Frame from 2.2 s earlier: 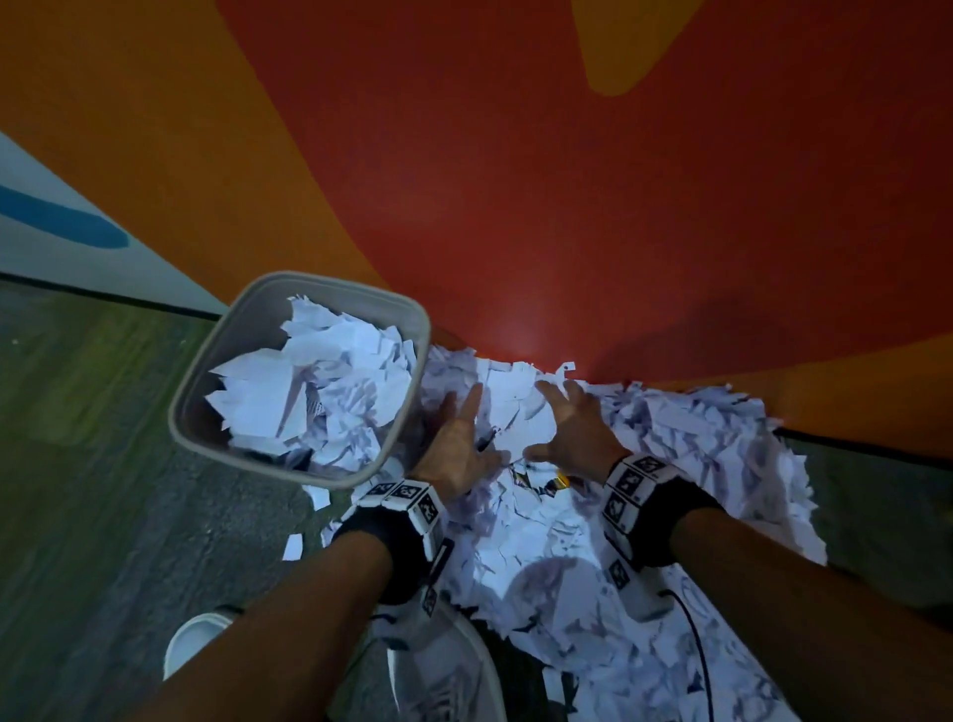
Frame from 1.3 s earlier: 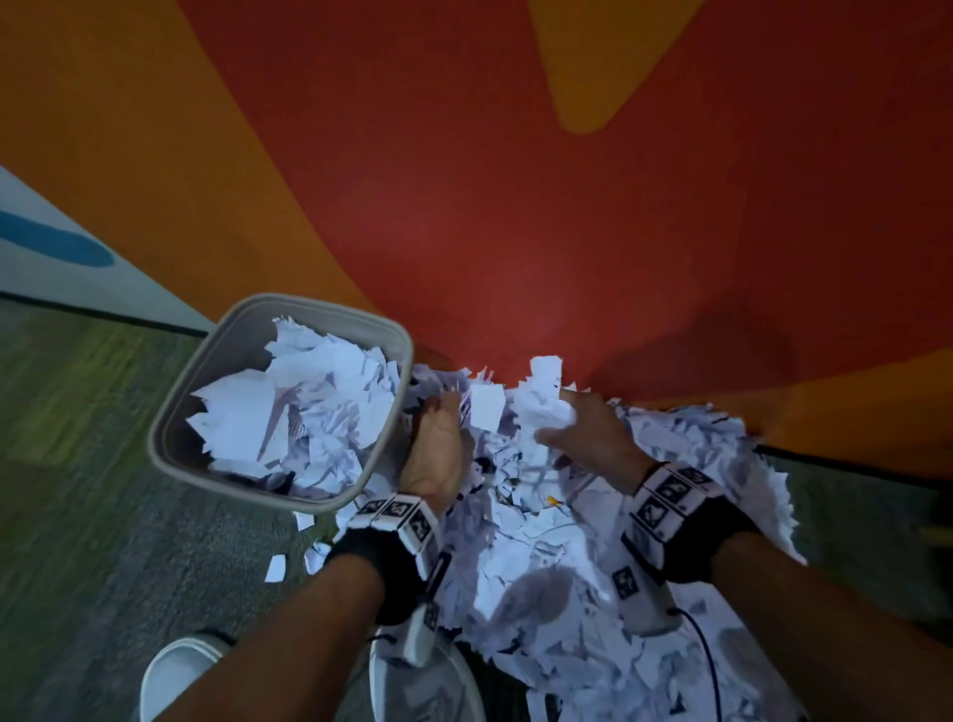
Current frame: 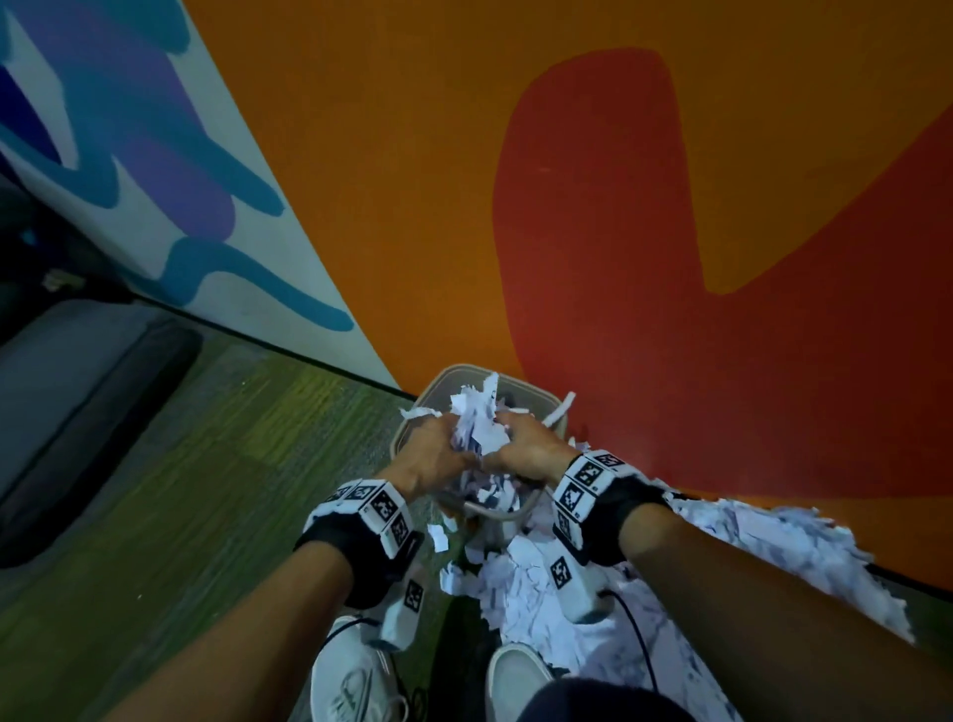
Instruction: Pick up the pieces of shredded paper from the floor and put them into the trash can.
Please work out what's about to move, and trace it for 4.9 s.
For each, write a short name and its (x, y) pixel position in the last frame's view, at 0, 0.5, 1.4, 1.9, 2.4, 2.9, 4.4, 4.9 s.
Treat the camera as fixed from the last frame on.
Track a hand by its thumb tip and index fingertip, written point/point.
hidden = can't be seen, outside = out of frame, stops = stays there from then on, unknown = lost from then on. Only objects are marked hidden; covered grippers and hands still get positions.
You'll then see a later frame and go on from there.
bunch of shredded white paper: (476, 420) (494, 440) (494, 440) (494, 440) (494, 440) (494, 440) hidden hidden
bunch of shredded white paper: hidden hidden (620, 515) (614, 497) (609, 479) (692, 469) (491, 443) (504, 446)
left hand: (474, 459)/(472, 442) (474, 437)/(477, 405) (610, 550)/(612, 521) unknown
right hand: (478, 468)/(484, 424) (526, 435)/(524, 391) (631, 557)/(641, 511) unknown

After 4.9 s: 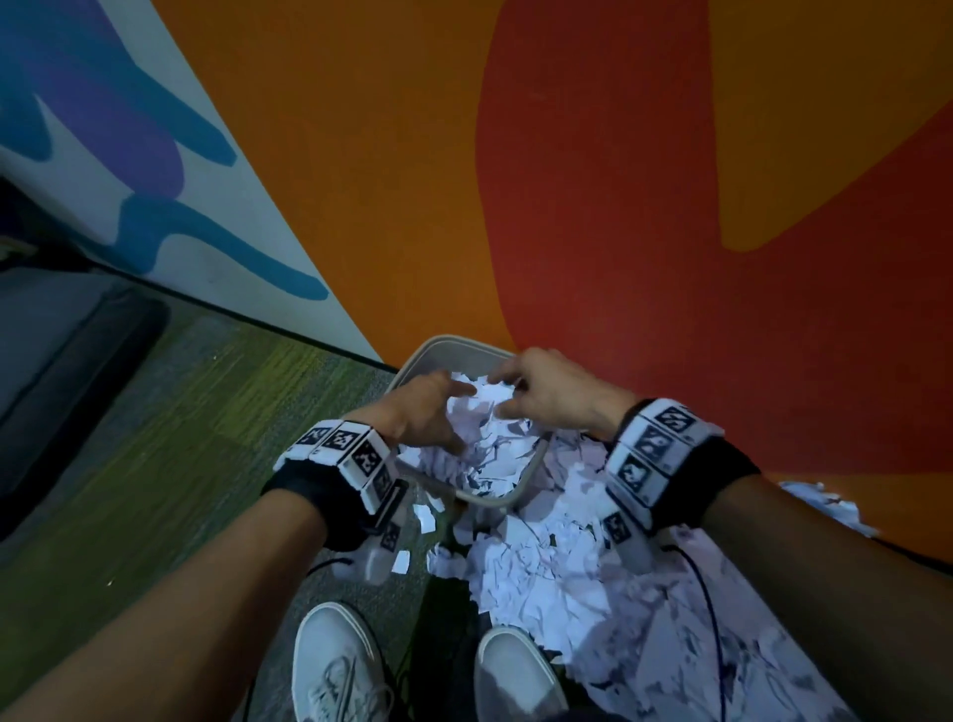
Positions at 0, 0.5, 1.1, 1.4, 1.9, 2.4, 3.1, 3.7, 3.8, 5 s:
bunch of shredded white paper: hidden hidden hidden hidden (615, 495) (568, 516) (638, 452) (496, 371) (479, 376) (476, 421)
left hand: (467, 449)/(471, 387) (516, 431)/(511, 410) (469, 407)/(463, 382) (575, 438)/(584, 419) (602, 525)/(604, 463) (562, 543)/(560, 500) (617, 472)/(612, 442) (494, 383)/(455, 344) (489, 391)/(452, 346) (582, 590)/(582, 539)
right hand: (493, 411)/(487, 379) (542, 440)/(552, 435) (542, 413)/(538, 371) (630, 472)/(623, 448) (615, 528)/(629, 482) (549, 496)/(563, 454) (670, 455)/(674, 446) (537, 402)/(538, 382) (495, 396)/(512, 370) (627, 612)/(642, 547)

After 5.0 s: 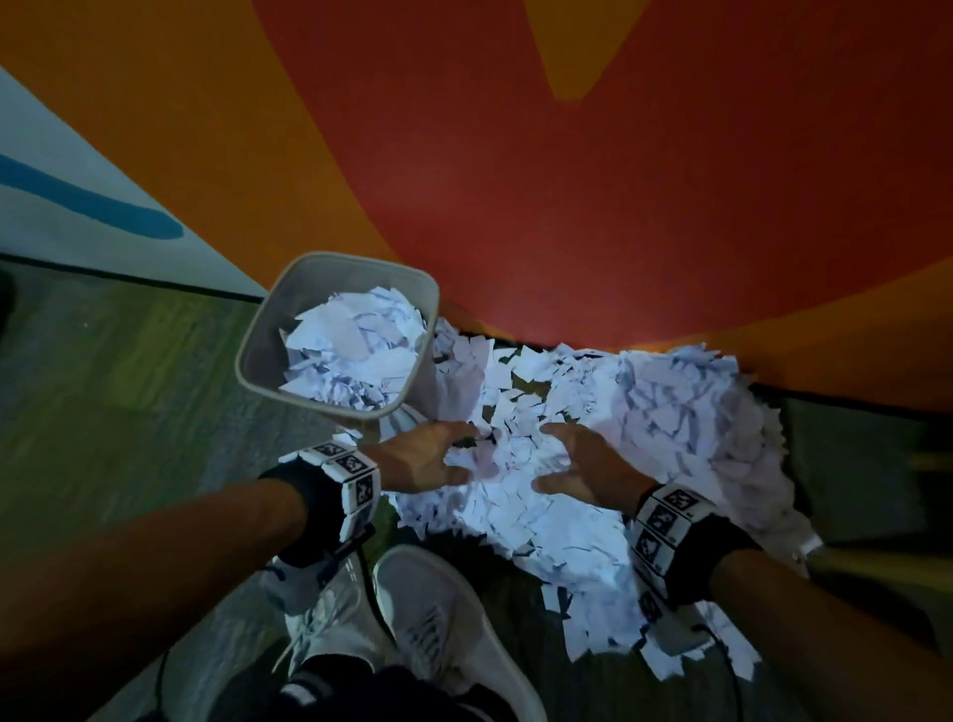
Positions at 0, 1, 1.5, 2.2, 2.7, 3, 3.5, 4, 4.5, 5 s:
bunch of shredded white paper: (509, 459) (484, 458) (459, 382) (322, 327) (325, 309) (333, 339) (350, 349) stops
bunch of shredded white paper: hidden hidden hidden hidden hidden hidden hidden hidden (527, 474) (523, 452)
left hand: (479, 477)/(483, 432) (459, 468)/(466, 438) (423, 411)/(419, 378) (256, 329)/(229, 288) (292, 309)/(259, 281) (286, 327)/(277, 284) (338, 341)/(353, 334) (492, 421)/(491, 386) (515, 523)/(506, 442) (488, 460)/(493, 438)
right hand: (528, 487)/(544, 429) (512, 464)/(512, 436) (500, 397)/(502, 349) (395, 331)/(383, 279) (350, 302)/(356, 268) (378, 363)/(359, 289) (447, 348)/(421, 282) (539, 405)/(539, 356) (542, 507)/(534, 434) (553, 441)/(545, 423)

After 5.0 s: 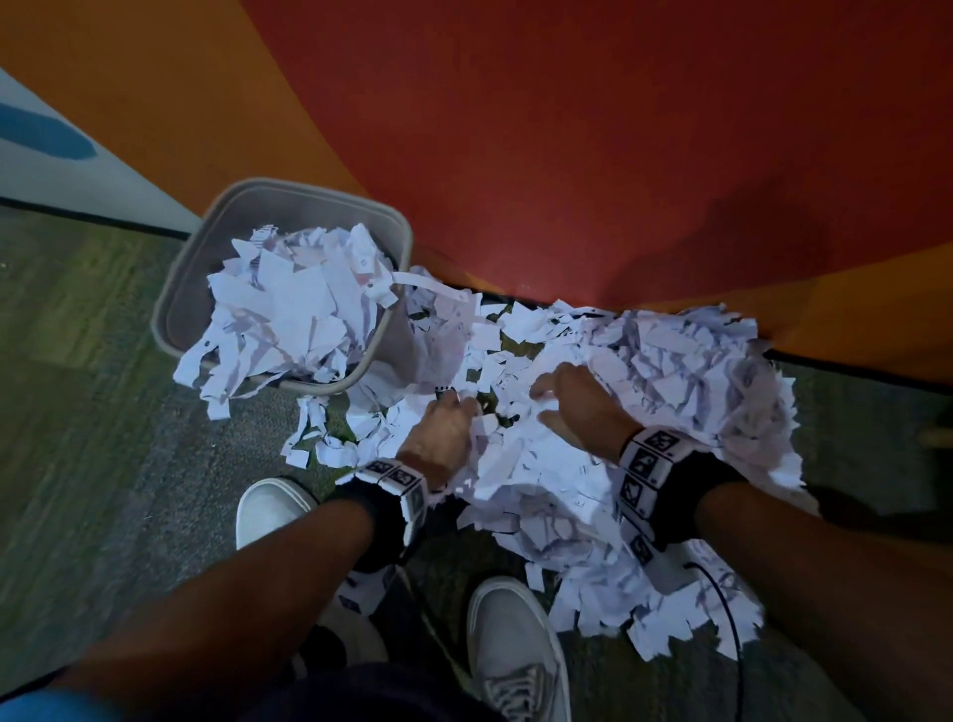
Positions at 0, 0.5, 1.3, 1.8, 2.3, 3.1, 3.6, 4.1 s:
bunch of shredded white paper: (509, 424) (478, 327) (227, 255) (267, 297) (313, 296) (285, 280) (300, 298) (300, 298)
left hand: (470, 432)/(476, 408) (436, 368)/(440, 328) (227, 291)/(207, 227) (252, 364)/(261, 287) (292, 354)/(310, 297) (226, 330)/(259, 295) (339, 272)/(358, 239) (547, 414)/(545, 369)
right hand: (544, 414)/(536, 393) (509, 296)/(504, 290) (213, 183)/(257, 191) (279, 347)/(274, 277) (339, 340)/(348, 311) (287, 368)/(291, 321) (378, 339)/(373, 269) (605, 435)/(613, 384)

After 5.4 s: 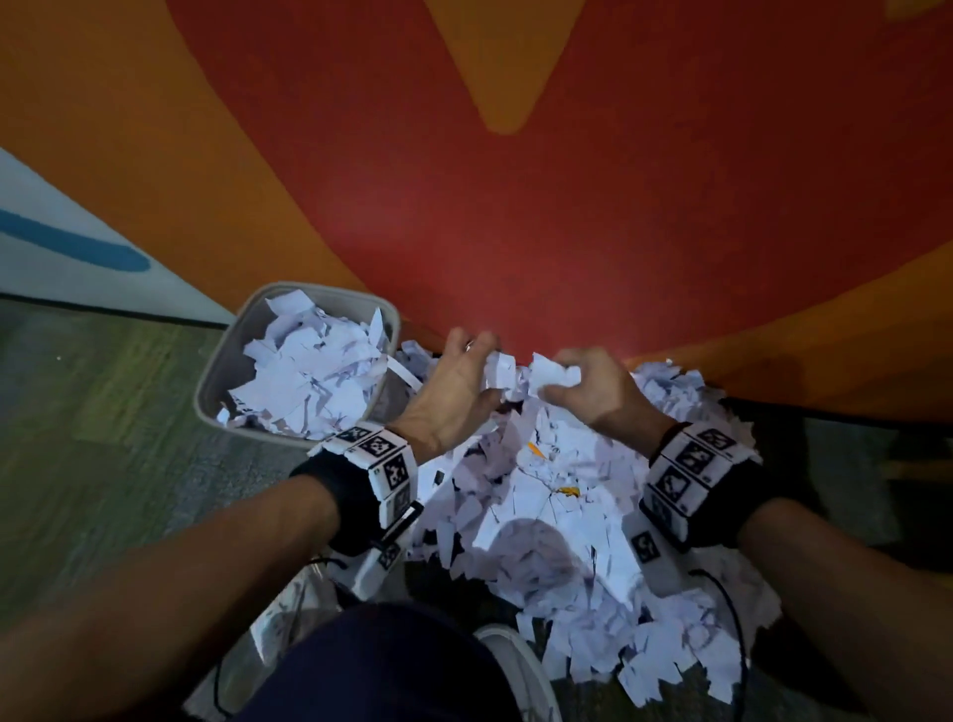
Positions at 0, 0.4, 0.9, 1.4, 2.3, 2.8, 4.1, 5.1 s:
bunch of shredded white paper: (526, 375) (401, 295) (275, 319) (288, 351) (309, 366) (311, 369) (318, 374) (318, 374)
left hand: (495, 391)/(500, 351) (373, 310)/(354, 266) (266, 312)/(231, 287) (280, 322)/(259, 294) (304, 375)/(307, 341) (295, 419)/(305, 398) (287, 353)/(292, 333) (486, 450)/(484, 434)
right hand: (538, 386)/(550, 364) (428, 306)/(450, 283) (301, 324)/(301, 317) (291, 308)/(319, 308) (328, 354)/(323, 350) (339, 411)/(332, 383) (322, 339)/(333, 343) (553, 467)/(558, 445)

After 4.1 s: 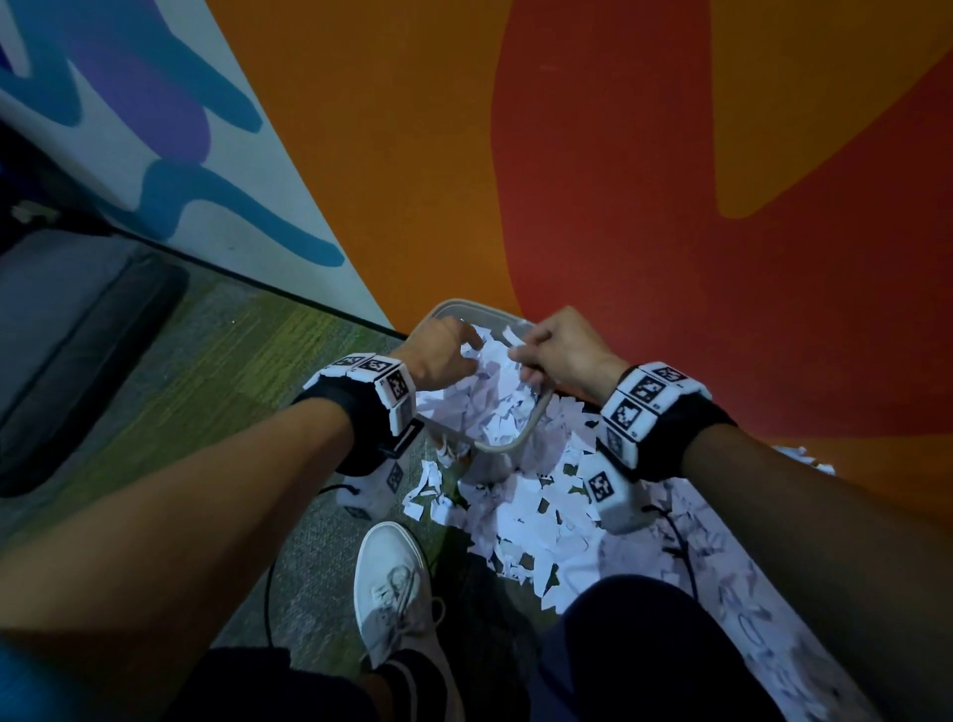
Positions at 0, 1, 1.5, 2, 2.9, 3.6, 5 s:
bunch of shredded white paper: hidden hidden (596, 536) (612, 516) (504, 318) (478, 380) (478, 380)
left hand: (474, 360)/(476, 343) (617, 489)/(611, 474) (584, 606)/(593, 520) (582, 530)/(593, 493) (507, 331)/(485, 316) (465, 362)/(467, 338) (525, 544)/(532, 498)
right hand: (512, 354)/(519, 360) (680, 522)/(682, 503) (651, 564)/(606, 518) (648, 538)/(636, 526) (533, 329)/(531, 317) (510, 366)/(510, 328) (577, 554)/(565, 505)

